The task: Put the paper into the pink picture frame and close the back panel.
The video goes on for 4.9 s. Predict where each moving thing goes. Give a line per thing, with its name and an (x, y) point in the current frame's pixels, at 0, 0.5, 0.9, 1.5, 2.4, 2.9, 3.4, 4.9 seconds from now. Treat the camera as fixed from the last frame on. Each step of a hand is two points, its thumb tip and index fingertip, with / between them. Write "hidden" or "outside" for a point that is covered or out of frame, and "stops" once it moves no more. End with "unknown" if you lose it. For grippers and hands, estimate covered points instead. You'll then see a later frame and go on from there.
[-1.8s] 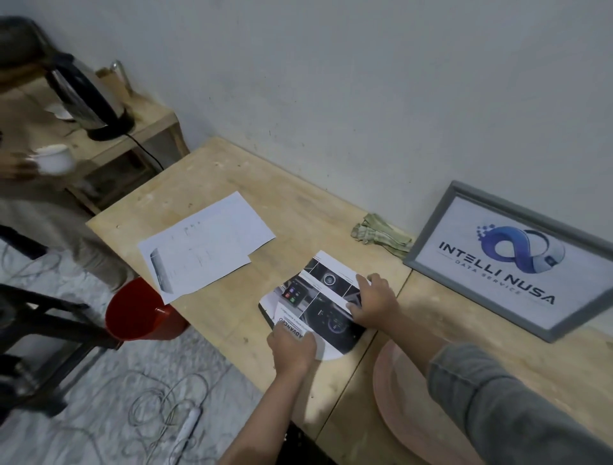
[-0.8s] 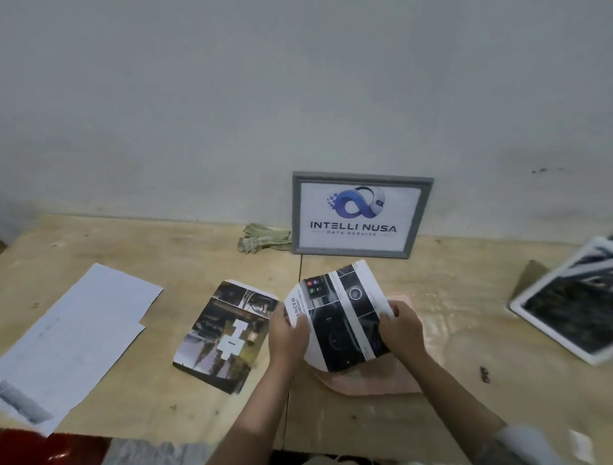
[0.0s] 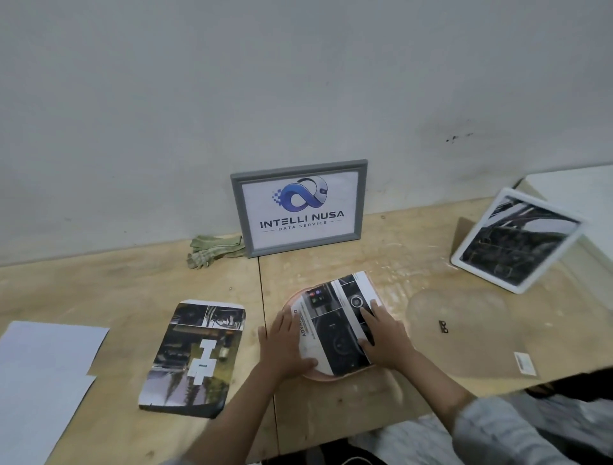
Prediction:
brown arched back panel: (469, 333) (469, 333) (469, 333) (480, 336) (482, 324) (436, 321) (345, 327) (340, 331)
left hand: (318, 358)/(296, 308) (313, 350)/(300, 306) (348, 343)/(337, 319) (441, 341)/(423, 335) (439, 323)/(428, 331) (387, 321)/(382, 327) (309, 338)/(293, 338) (332, 358)/(285, 331)
right hand: (358, 338)/(363, 305) (359, 337)/(364, 305) (382, 335)/(383, 307) (503, 350)/(516, 338) (534, 315)/(525, 311) (482, 304)/(476, 294) (377, 322)/(377, 295) (382, 360)/(368, 306)

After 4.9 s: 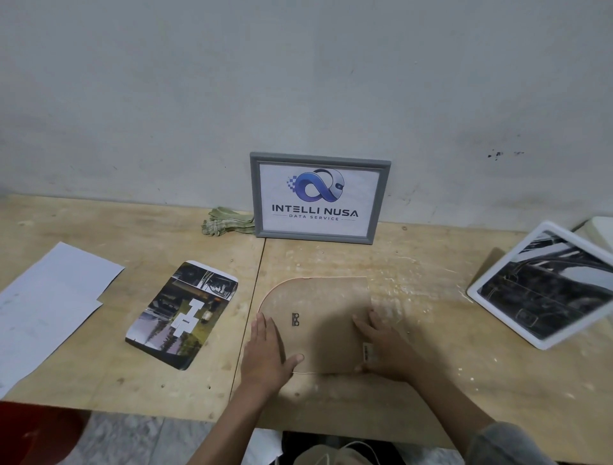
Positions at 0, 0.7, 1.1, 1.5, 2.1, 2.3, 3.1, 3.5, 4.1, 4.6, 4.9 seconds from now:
pink arched picture frame: (314, 326) (314, 326) (314, 326) (314, 326) (314, 326) (314, 326) (314, 326) (314, 326) (323, 321) (304, 277) (299, 253)
brown arched back panel: (316, 326) (321, 325) (324, 322) (323, 326) (327, 324) (328, 324) (323, 320) (320, 323) (324, 320) (306, 272) (300, 246)
left hand: (302, 351)/(265, 312) (296, 363)/(292, 298) (295, 363)/(298, 292) (293, 366)/(296, 294) (289, 369)/(283, 288) (289, 368)/(285, 289) (288, 358)/(312, 290) (296, 351)/(283, 304) (268, 308)/(268, 316) (250, 259)/(244, 257) (235, 241)/(233, 240)
right hand: (353, 369)/(356, 311) (371, 351)/(346, 295) (365, 324)/(353, 286) (368, 353)/(350, 292) (374, 339)/(358, 285) (369, 345)/(356, 285) (344, 357)/(338, 285) (338, 363)/(347, 299) (352, 318)/(374, 300) (324, 310)/(327, 288) (334, 268)/(326, 259)

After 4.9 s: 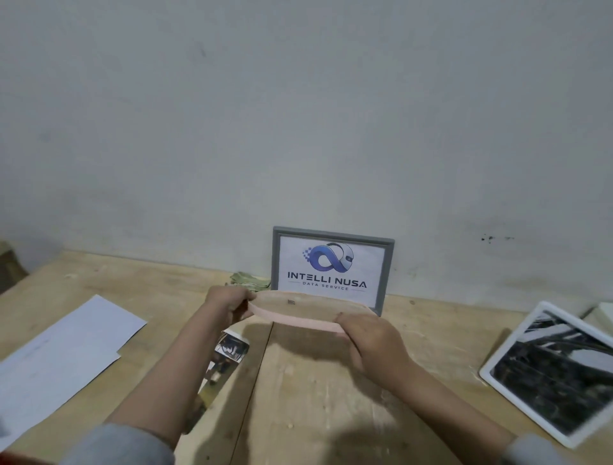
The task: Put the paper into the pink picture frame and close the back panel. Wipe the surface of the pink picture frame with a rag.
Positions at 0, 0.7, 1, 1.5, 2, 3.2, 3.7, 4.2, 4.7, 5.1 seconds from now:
arch-cut car brochure paper: hidden (314, 313) (269, 341) (159, 313) (155, 309) (271, 284) (312, 289) (298, 269) (328, 292) (307, 277)
pink arched picture frame: (309, 314) (313, 316) (269, 345) (162, 317) (158, 312) (271, 287) (312, 293) (297, 271) (327, 294) (307, 280)
green checked rag: (248, 281) (248, 281) (248, 281) (248, 281) (228, 279) (294, 342) (330, 253) (321, 335) (324, 238) (289, 336)
left hand: (253, 301)/(251, 300) (265, 330)/(280, 341) (215, 362)/(231, 379) (106, 331)/(110, 354) (106, 324)/(104, 343) (219, 291)/(222, 316) (257, 285)/(258, 312) (247, 269)/(248, 299) (271, 278)/(272, 308) (246, 278)/(252, 307)
right hand: (341, 329)/(334, 321) (367, 314)/(354, 321) (315, 327)/(305, 338) (245, 304)/(240, 287) (241, 281)/(240, 278) (328, 357)/(300, 334) (369, 272)/(339, 234) (364, 355)/(328, 327) (365, 258)/(335, 219) (341, 349)/(296, 311)

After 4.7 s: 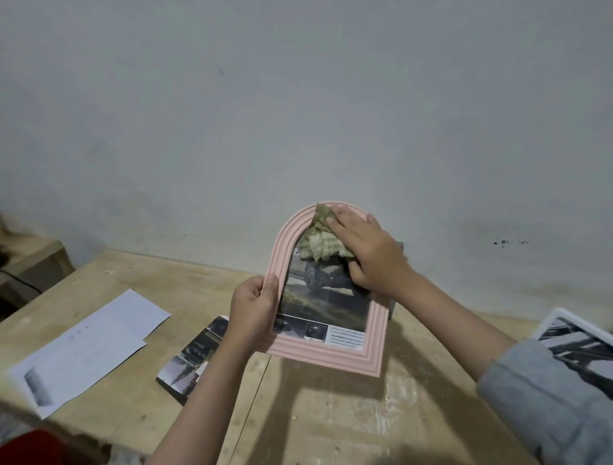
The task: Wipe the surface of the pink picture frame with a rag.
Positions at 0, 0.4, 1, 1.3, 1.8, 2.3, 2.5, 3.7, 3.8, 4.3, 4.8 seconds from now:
arch-cut car brochure paper: (326, 288) (306, 272) (298, 286) (288, 276) (298, 296) (310, 278) (296, 284) (284, 285) (282, 287) (281, 305) (297, 320)
pink arched picture frame: (326, 290) (306, 276) (298, 289) (288, 279) (298, 300) (308, 290) (296, 287) (284, 288) (283, 290) (281, 305) (302, 319)
green checked rag: (322, 237) (286, 326) (308, 251) (283, 333) (314, 265) (271, 295) (261, 340) (246, 367) (247, 369) (285, 281) (261, 261)
left hand: (272, 273)/(272, 301) (249, 271)/(254, 298) (245, 276)/(250, 303) (235, 275)/(236, 307) (246, 286)/(248, 317) (246, 282)/(256, 306) (235, 282)/(241, 308) (222, 285)/(219, 316) (222, 288)/(220, 319) (224, 296)/(224, 324) (246, 301)/(242, 332)
right hand: (360, 256)/(333, 219) (334, 342)/(293, 304) (349, 270)/(315, 233) (332, 344)/(285, 314) (333, 274)/(313, 258) (316, 312)/(274, 270) (306, 348)/(259, 317) (289, 364)/(241, 349) (288, 357)/(241, 350) (314, 278)/(281, 266) (305, 278)/(265, 242)

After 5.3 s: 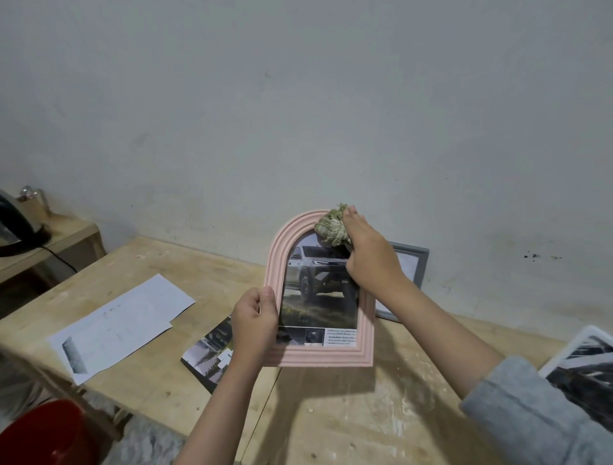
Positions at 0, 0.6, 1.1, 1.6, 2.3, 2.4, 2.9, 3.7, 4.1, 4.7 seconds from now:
arch-cut car brochure paper: (320, 290) (308, 268) (288, 262) (310, 269) (292, 252) (289, 251) (335, 292) (308, 300) (274, 296) (195, 275)
pink arched picture frame: (320, 291) (308, 272) (288, 265) (310, 272) (292, 255) (289, 254) (344, 286) (309, 303) (275, 299) (193, 278)
green checked rag: (332, 228) (344, 259) (332, 313) (348, 293) (304, 349) (312, 350) (298, 234) (266, 368) (269, 409) (272, 316)
left hand: (266, 287)/(266, 312) (251, 275)/(257, 299) (235, 270)/(242, 293) (264, 286)/(275, 302) (259, 278)/(270, 295) (256, 279)/(267, 293) (293, 287)/(302, 301) (270, 301)/(270, 313) (232, 315)/(239, 318) (166, 302)/(170, 299)
right hand: (361, 253)/(346, 207) (374, 281)/(360, 240) (365, 327)/(343, 293) (368, 323)/(359, 283) (314, 354)/(297, 327) (316, 341)/(300, 325) (341, 260)/(312, 219) (314, 361)/(269, 345) (302, 381)/(260, 382) (282, 309)/(267, 307)

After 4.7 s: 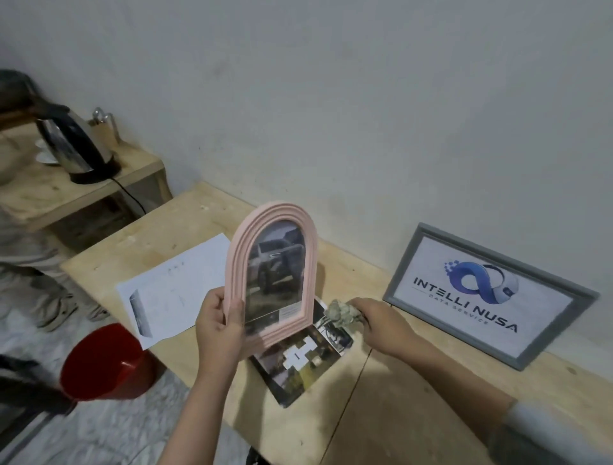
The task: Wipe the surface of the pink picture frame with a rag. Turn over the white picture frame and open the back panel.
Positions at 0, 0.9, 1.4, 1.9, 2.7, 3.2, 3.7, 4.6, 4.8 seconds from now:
arch-cut car brochure paper: (275, 276) (259, 238) (348, 258) (543, 349) outside outside outside stops
pink arched picture frame: (273, 279) (258, 239) (346, 259) (544, 350) outside outside outside stops
green checked rag: (342, 314) (329, 262) (338, 265) (348, 268) stops
left hand: (238, 300)/(242, 298) (226, 255)/(231, 253) (313, 256)/(318, 258) (474, 323)/(468, 327) (583, 344)/(569, 349) (578, 363)/(565, 359) outside outside outside
right hand: (363, 322)/(345, 314) (328, 250)/(330, 240) (398, 275)/(395, 270) (592, 381)/(607, 372) outside outside outside outside outside

